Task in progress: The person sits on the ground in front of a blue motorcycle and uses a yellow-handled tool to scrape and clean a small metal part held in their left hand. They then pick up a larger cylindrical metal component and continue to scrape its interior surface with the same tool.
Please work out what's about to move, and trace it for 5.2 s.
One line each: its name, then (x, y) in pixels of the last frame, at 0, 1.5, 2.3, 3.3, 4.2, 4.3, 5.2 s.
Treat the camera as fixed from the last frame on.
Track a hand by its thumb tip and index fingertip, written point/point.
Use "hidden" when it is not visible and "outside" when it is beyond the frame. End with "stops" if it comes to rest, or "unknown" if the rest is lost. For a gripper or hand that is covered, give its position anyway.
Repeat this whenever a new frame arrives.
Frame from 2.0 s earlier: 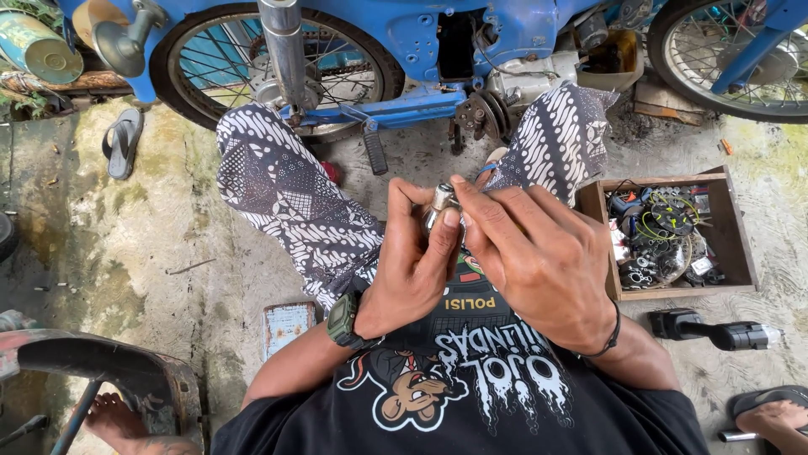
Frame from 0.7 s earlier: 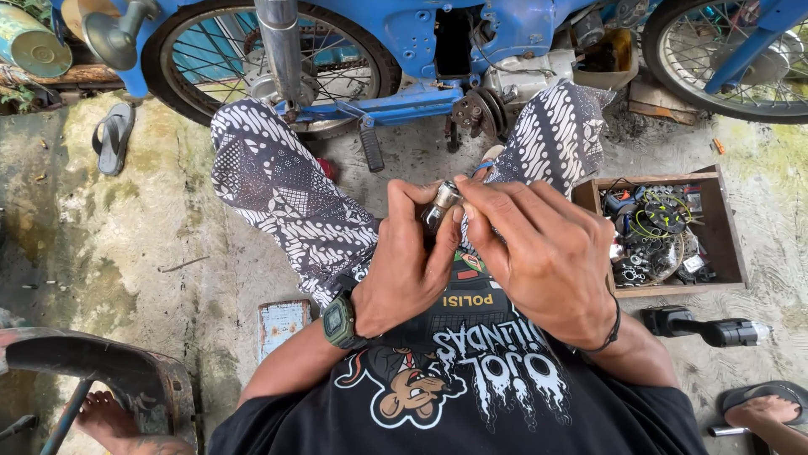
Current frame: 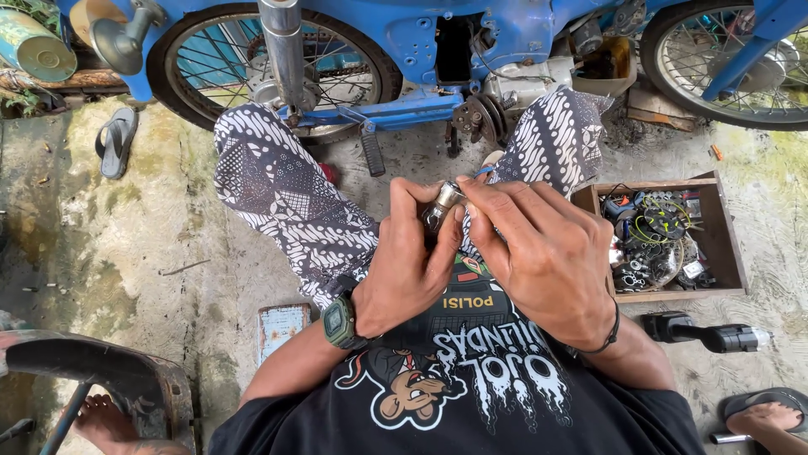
small metal spark plug: (443, 202) (439, 195) (440, 195) (439, 195) (438, 193) (439, 194) (424, 200)
left hand: (456, 214)/(433, 208) (442, 211)/(452, 199) (442, 211)/(451, 205) (441, 213)/(451, 200) (442, 218)/(445, 187) (441, 215)/(446, 186) (444, 205)/(438, 196)
right hand: (478, 197)/(461, 180) (467, 227)/(482, 211) (466, 230)/(479, 215) (462, 235)/(477, 220) (462, 233)/(475, 219) (465, 227)/(479, 215) (472, 215)/(468, 186)

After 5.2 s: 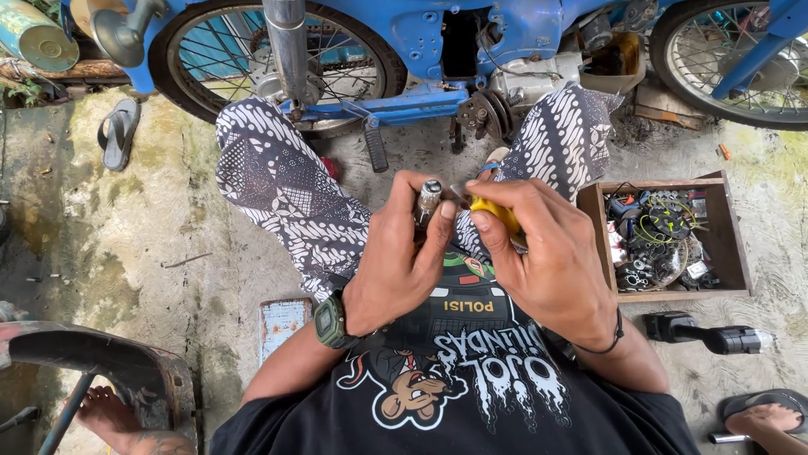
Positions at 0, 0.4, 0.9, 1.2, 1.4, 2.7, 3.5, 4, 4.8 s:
small metal spark plug: (428, 201) (426, 184) (422, 179) (419, 177) (409, 153) outside outside outside outside
yellow utility knife: (495, 214) (491, 207) (485, 204) (485, 192) (483, 169) outside outside outside outside
left hand: (447, 206)/(442, 197) (434, 191)/(445, 192) (428, 187)/(440, 182) (425, 184)/(435, 178) (415, 154)/(430, 160) outside outside outside/(424, 11) outside/(424, 12)
right hand: (477, 218)/(473, 188) (466, 209)/(475, 185) (460, 202)/(477, 193) (456, 191)/(476, 187) (464, 166)/(472, 143) outside outside outside outside

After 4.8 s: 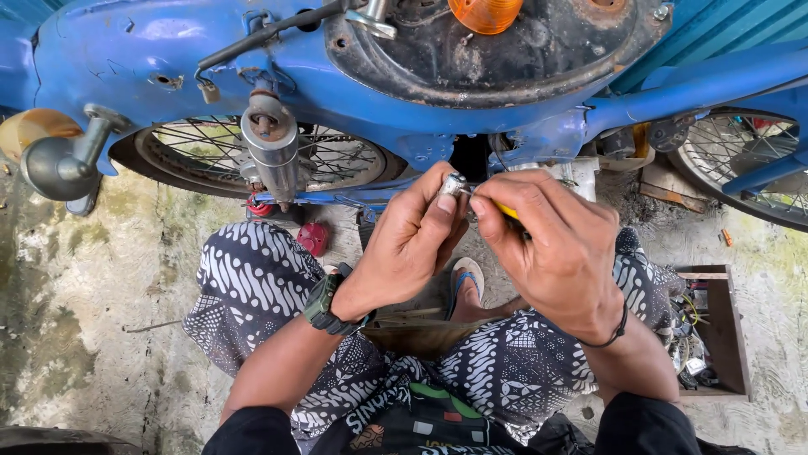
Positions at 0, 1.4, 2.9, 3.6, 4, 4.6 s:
small metal spark plug: (453, 188) (437, 186) (437, 191) stops
yellow utility knife: (506, 211) (485, 208) hidden (489, 220) (488, 209) hidden
left hand: (454, 192)/(444, 224) (443, 194)/(428, 214) (448, 200)/(443, 205) (449, 200)/(442, 196) stops
right hand: (476, 201)/(481, 189) (458, 195)/(468, 189) stops

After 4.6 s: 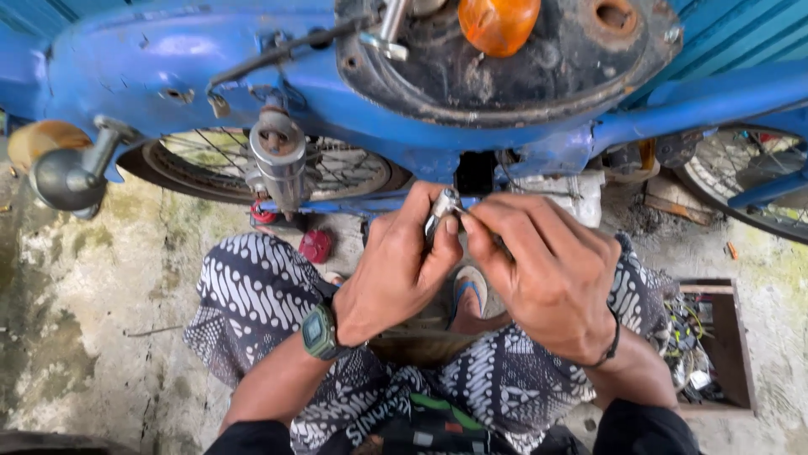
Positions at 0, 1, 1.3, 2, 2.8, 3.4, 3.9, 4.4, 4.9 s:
small metal spark plug: (442, 209) (442, 208) (442, 207) (443, 208) (444, 205) (469, 112) (482, 124) (489, 137) (484, 157)
yellow utility knife: hidden (495, 231) (493, 231) (489, 233) (493, 227) (583, 131) (557, 151) (528, 181) (525, 192)
left hand: (454, 222)/(452, 210) (454, 224)/(452, 211) (454, 222)/(452, 211) (455, 225)/(455, 209) (457, 220)/(452, 209) (471, 121)/(467, 126) (489, 132)/(495, 123) (489, 143)/(495, 161) (500, 171)/(493, 168)
right hand: (467, 219)/(476, 213) (466, 221)/(477, 212) (462, 219)/(474, 213) (464, 224)/(475, 215) (471, 217)/(476, 213) (554, 117)/(560, 97) (543, 156)/(530, 103) (510, 176)/(512, 125) (509, 186)/(512, 139)

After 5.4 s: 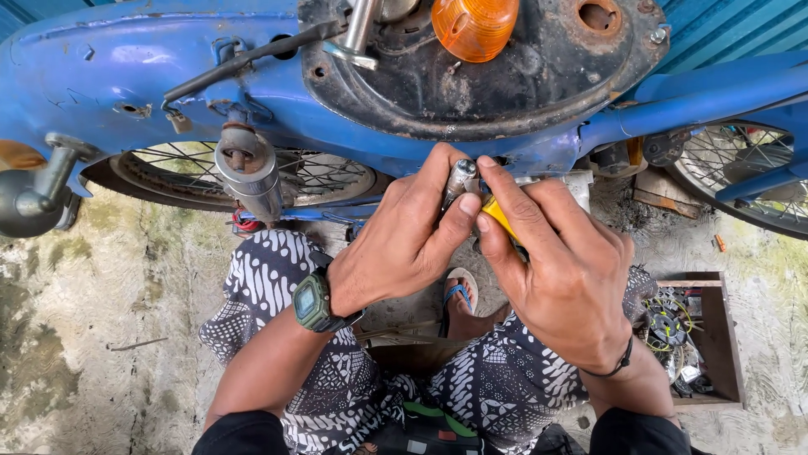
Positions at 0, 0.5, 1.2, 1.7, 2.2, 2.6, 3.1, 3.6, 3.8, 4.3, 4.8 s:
small metal spark plug: (461, 181) (456, 179) (454, 187) (452, 184) (447, 186) (444, 185) (440, 189) (441, 189) (439, 188) (443, 196) (439, 183)
yellow utility knife: (499, 217) (494, 215) (495, 223) (491, 221) (488, 222) (485, 222) (484, 219) (484, 223) (482, 223) (487, 216) (478, 218)
left hand: (474, 200)/(468, 193) (473, 199)/(466, 193) (471, 206)/(461, 199) (469, 203)/(462, 193) (467, 202)/(456, 194) (464, 203)/(451, 197) (463, 202)/(441, 207) (461, 204)/(443, 207) (461, 206)/(445, 206) (464, 205)/(439, 216) (439, 199)/(440, 211)
right hand: (486, 213)/(485, 163) (482, 212)/(483, 166) (485, 222)/(475, 173) (477, 218)/(478, 169) (476, 217)/(471, 170) (474, 219)/(465, 172) (472, 216)/(470, 166) (471, 224)/(464, 169) (471, 223)/(463, 169) (477, 215)/(473, 162) (466, 224)/(463, 165)

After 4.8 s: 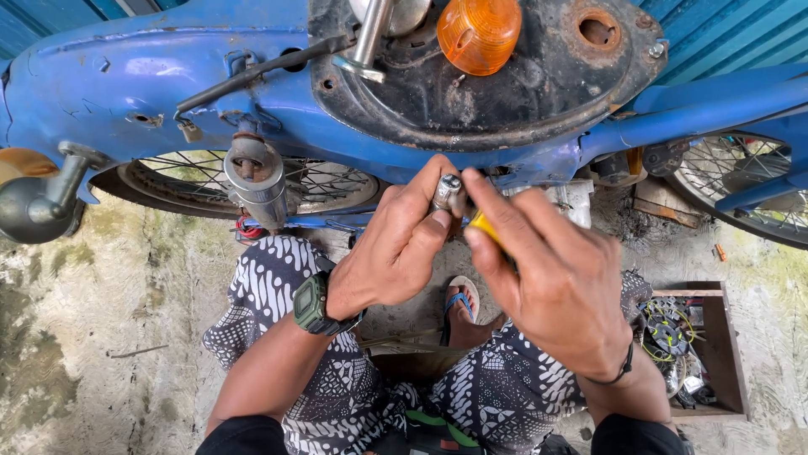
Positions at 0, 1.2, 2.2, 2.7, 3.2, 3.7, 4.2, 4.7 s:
small metal spark plug: (446, 192) (446, 194) (399, 195) (402, 204) (401, 196) (398, 195) (401, 194) (403, 174)
yellow utility knife: (484, 226) (481, 230) (490, 230) (493, 234) (474, 240) (483, 231) (485, 247) (599, 172)
left hand: (445, 207)/(447, 219) (445, 209)/(442, 217) (407, 209)/(418, 161) (377, 187)/(438, 185) (386, 176)/(428, 180) (385, 188)/(425, 181) (382, 186)/(423, 182) (399, 188)/(427, 144)
right hand: (472, 232)/(469, 175) (473, 231)/(467, 180) (467, 237)/(486, 192) (479, 251)/(498, 207) (464, 252)/(470, 212) (468, 235)/(479, 198) (469, 251)/(479, 214) (577, 168)/(598, 137)

